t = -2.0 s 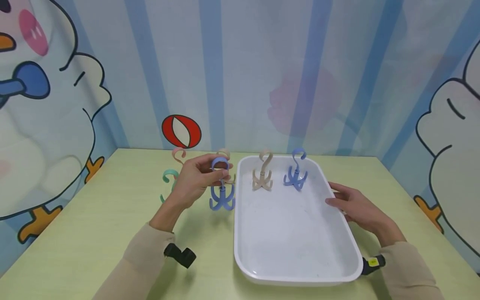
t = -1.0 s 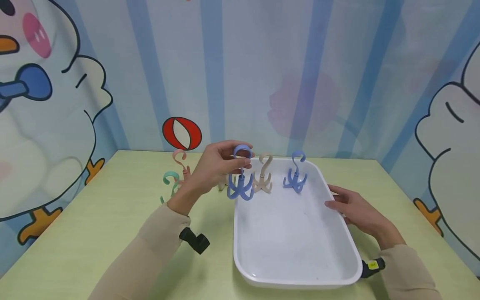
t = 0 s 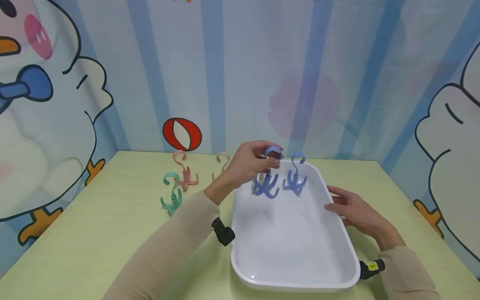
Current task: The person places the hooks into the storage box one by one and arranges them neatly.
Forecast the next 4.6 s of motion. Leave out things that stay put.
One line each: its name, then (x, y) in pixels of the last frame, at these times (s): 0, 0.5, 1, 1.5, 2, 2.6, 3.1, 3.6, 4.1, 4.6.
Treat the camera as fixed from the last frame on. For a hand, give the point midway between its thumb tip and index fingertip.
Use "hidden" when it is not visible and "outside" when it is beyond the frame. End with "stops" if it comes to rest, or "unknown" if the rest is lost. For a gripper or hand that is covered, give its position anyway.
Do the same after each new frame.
blue plastic four-prong hook: (268, 178) (275, 179) (280, 181) (286, 184) (292, 187) (296, 190) (298, 192) (304, 198) stops
left hand: (277, 156) (283, 157) (288, 160) (295, 163) (299, 166) (302, 169) (305, 172) (310, 177) stops

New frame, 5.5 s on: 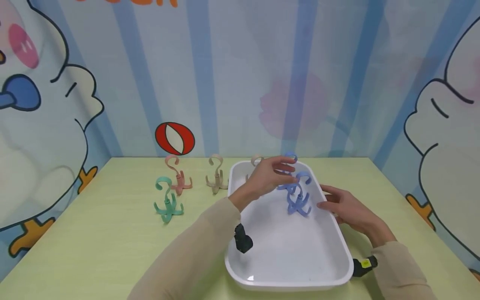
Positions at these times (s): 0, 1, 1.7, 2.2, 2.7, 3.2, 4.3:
left hand: (292, 169) (272, 163) (239, 162) (226, 167) (213, 169) (197, 167) (176, 158)

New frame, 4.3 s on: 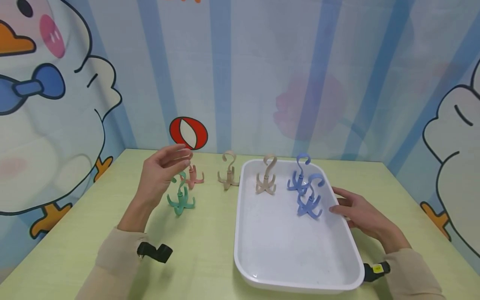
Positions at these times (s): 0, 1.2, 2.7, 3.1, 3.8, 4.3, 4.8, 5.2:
green plastic four-prong hook: (180, 197) (180, 197) (182, 197) (182, 197) (184, 198) (186, 197) (188, 195) (189, 194)
left hand: (192, 153) (191, 167) (191, 174) (191, 174) (193, 174) (196, 174) (199, 172) (201, 170)

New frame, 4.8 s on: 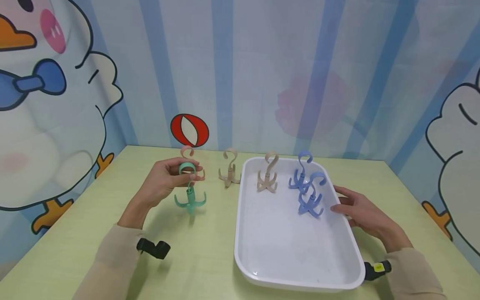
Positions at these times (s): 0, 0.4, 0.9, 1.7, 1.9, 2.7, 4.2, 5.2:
green plastic four-prong hook: (191, 193) (192, 192) (193, 192) (196, 190) (197, 189) (202, 187) (217, 183) (232, 183)
left hand: (201, 170) (202, 168) (202, 168) (205, 166) (206, 165) (210, 163) (222, 163) (236, 163)

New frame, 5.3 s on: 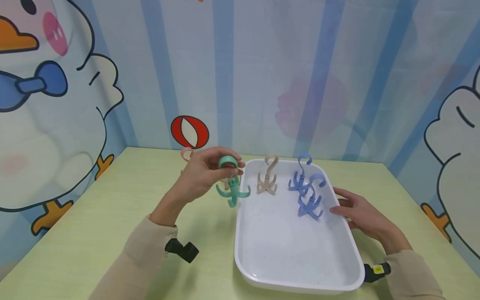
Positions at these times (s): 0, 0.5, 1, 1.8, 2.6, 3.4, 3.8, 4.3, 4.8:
green plastic four-prong hook: (234, 185) (243, 187) (251, 190) (257, 194) (263, 198) stops
left hand: (237, 166) (245, 168) (255, 169) (262, 172) (271, 178) (276, 182) stops

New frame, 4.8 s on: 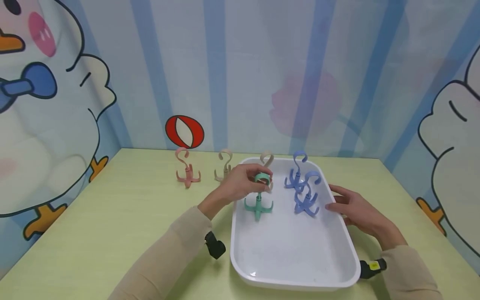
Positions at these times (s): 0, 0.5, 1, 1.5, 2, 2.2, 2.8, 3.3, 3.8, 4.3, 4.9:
beige plastic four-prong hook: (226, 170) (226, 170) (226, 170) (226, 170) (226, 170) (226, 170) (226, 170) (226, 170) (226, 170) (224, 172) (217, 179)
left hand: (268, 180) (264, 174) (258, 170) (245, 158) (231, 151) (228, 151) (223, 151) (226, 151) (229, 151) (232, 155) (234, 160)

